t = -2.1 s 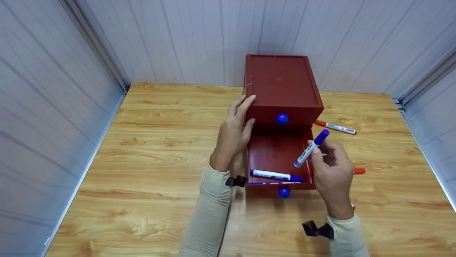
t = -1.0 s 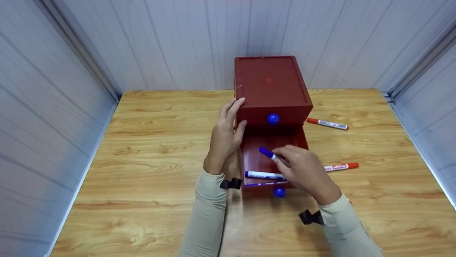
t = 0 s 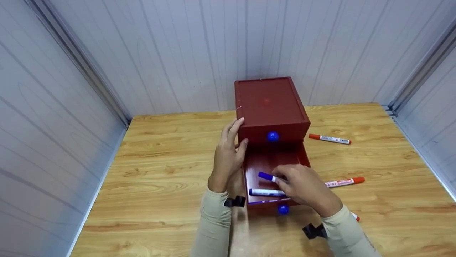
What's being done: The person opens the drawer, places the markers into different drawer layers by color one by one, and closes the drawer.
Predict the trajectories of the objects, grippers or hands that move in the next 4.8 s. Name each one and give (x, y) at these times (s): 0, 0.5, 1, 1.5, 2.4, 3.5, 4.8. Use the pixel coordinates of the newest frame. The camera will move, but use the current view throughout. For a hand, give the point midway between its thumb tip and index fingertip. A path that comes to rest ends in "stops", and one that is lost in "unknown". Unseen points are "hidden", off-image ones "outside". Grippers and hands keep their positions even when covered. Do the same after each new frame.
red middle drawer with blue knob: (278, 179) (278, 179) (278, 179) (278, 179) (278, 179) (278, 176) (276, 163)
right hand: (271, 178) (273, 173) (282, 180) (289, 194) (284, 208) (278, 205) (272, 180)

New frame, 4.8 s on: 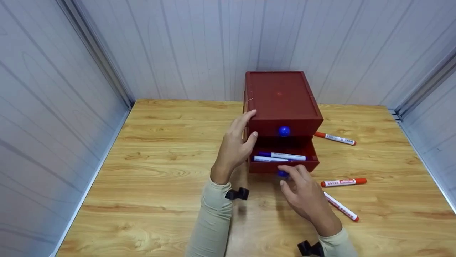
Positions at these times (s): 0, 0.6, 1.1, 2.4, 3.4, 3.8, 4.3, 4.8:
red middle drawer with blue knob: (283, 157) (281, 154) (281, 150) (280, 145) stops
right hand: (277, 174) (275, 167) (274, 161) (273, 154) (273, 152) (275, 151) (277, 141) (276, 135)

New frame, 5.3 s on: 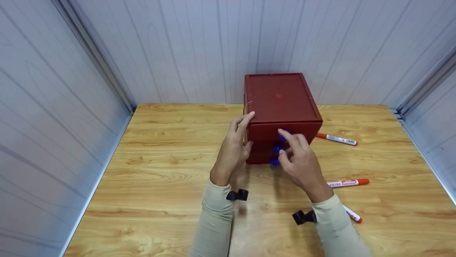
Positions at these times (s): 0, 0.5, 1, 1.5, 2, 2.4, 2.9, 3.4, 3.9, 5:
red top drawer with blue knob: (284, 132) (285, 134) (286, 138) (287, 143) (288, 147) (289, 151) (289, 155) stops
right hand: (277, 140) (279, 144) (280, 151) (283, 161) (284, 171) (286, 179) (285, 188) (285, 194) (287, 195) (330, 184)

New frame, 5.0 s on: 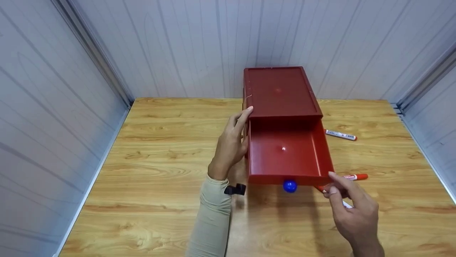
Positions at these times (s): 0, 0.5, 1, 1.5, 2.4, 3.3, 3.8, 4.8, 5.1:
white marker with red cap: (337, 199) (337, 199) (337, 199) (337, 199) (334, 197) (337, 192) (339, 186) stops
right hand: (329, 180) (335, 175) (329, 181) (330, 191) (332, 197) (332, 191) (334, 187) (337, 182) (338, 180)

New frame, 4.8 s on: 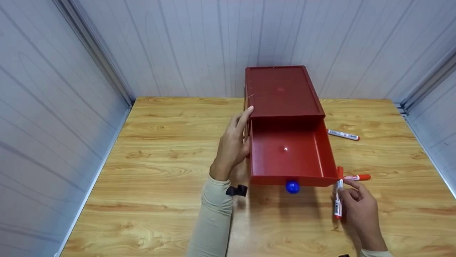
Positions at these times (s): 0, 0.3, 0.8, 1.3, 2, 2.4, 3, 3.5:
white marker with red cap: (339, 193) (340, 191) (344, 186) (353, 176) (362, 168) (365, 162) (354, 144) (340, 135)
right hand: (339, 182) (340, 181) (345, 177) (357, 169) (367, 159) (372, 152) (363, 134) (347, 125)

